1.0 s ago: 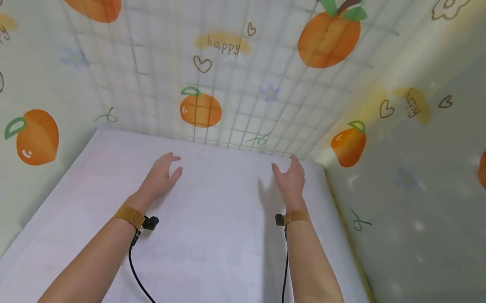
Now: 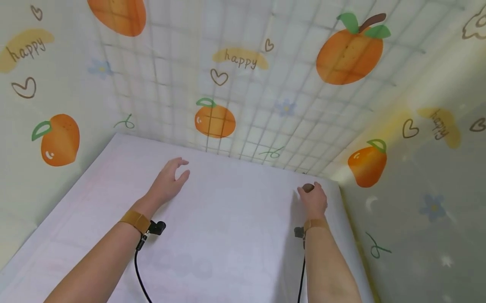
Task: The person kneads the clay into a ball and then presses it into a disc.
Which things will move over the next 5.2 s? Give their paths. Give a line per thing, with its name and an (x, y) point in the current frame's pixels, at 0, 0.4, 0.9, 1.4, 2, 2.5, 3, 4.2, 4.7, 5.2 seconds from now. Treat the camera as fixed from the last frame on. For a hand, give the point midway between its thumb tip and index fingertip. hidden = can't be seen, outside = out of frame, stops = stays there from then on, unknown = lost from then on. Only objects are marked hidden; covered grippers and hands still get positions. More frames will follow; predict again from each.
brown clay ball: (308, 189) (296, 182) (216, 172) (204, 182) (213, 194) (216, 197) (218, 196) (206, 205) stops
left hand: (206, 166) (208, 167) (225, 159) (230, 161) (228, 158) (224, 160) (226, 156) (216, 158) (215, 154) (216, 159)
right hand: (320, 184) (310, 177) (237, 169) (221, 182) (239, 155) (242, 154) (247, 149) (233, 164) (230, 157) (227, 158)

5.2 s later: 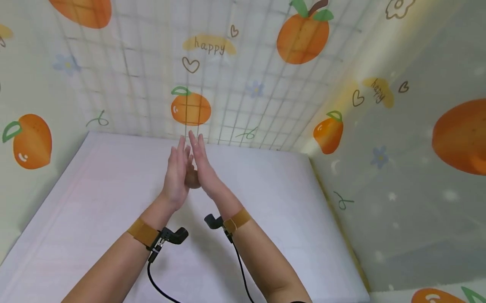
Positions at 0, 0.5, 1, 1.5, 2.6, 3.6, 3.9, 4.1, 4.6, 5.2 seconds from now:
brown clay ball: (193, 178) (193, 174) (196, 177) (192, 178) (190, 181) (181, 185) (193, 180) (184, 182) (190, 179) (189, 182)
left hand: (197, 140) (200, 138) (205, 143) (209, 147) (207, 148) (193, 139) (199, 142) (191, 133) (196, 141) (201, 148)
right hand: (208, 137) (210, 131) (211, 127) (209, 133) (204, 131) (203, 145) (211, 134) (205, 142) (207, 133) (204, 131)

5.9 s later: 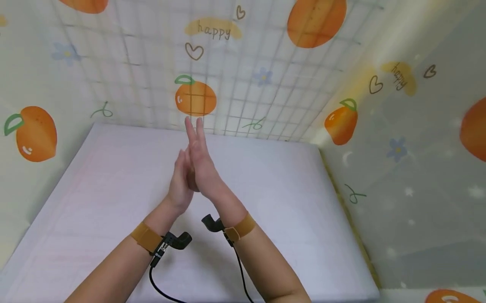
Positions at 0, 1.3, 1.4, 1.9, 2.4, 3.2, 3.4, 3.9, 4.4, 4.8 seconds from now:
left hand: (206, 142) (194, 131) (192, 130) (204, 137) (199, 137) (203, 141) (205, 143) (197, 137) (205, 144) (196, 136)
right hand: (208, 130) (210, 139) (205, 142) (215, 130) (205, 139) (206, 136) (211, 134) (205, 146) (214, 137) (211, 147)

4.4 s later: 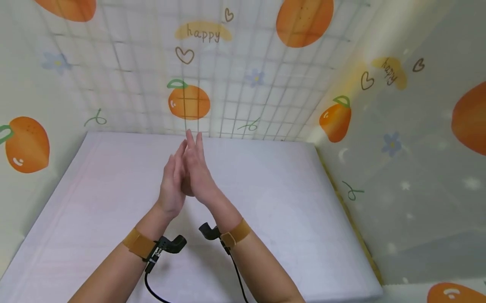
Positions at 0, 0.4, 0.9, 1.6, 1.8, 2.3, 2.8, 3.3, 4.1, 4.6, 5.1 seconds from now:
brown clay ball: (188, 187) (181, 189) (187, 186) (181, 185) (182, 184) (175, 188) (179, 185) (183, 186) (184, 185) (185, 182) (190, 184)
left hand: (197, 146) (189, 139) (192, 145) (188, 145) (186, 142) (186, 140) (182, 137) (195, 141) (197, 141) (191, 136) (197, 146)
right hand: (206, 139) (203, 149) (205, 138) (198, 137) (204, 137) (194, 145) (201, 143) (202, 139) (201, 139) (206, 145) (207, 138)

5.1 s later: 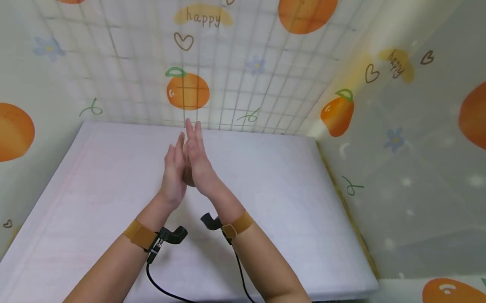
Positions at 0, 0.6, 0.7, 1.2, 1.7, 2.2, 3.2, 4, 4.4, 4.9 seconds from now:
left hand: (196, 137) (195, 132) (196, 133) (190, 125) (196, 132) (191, 127) (195, 130) (196, 125) (193, 124) (191, 121)

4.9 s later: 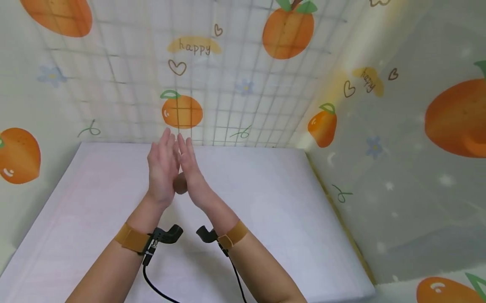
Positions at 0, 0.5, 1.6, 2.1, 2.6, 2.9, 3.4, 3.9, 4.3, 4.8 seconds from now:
left hand: (184, 136) (193, 139) (184, 139) (189, 148) (193, 151) (189, 148) (190, 148) (187, 145) (194, 150) (187, 148)
right hand: (197, 142) (200, 134) (194, 144) (196, 145) (192, 145) (197, 146) (193, 140) (195, 150) (200, 144) (187, 148)

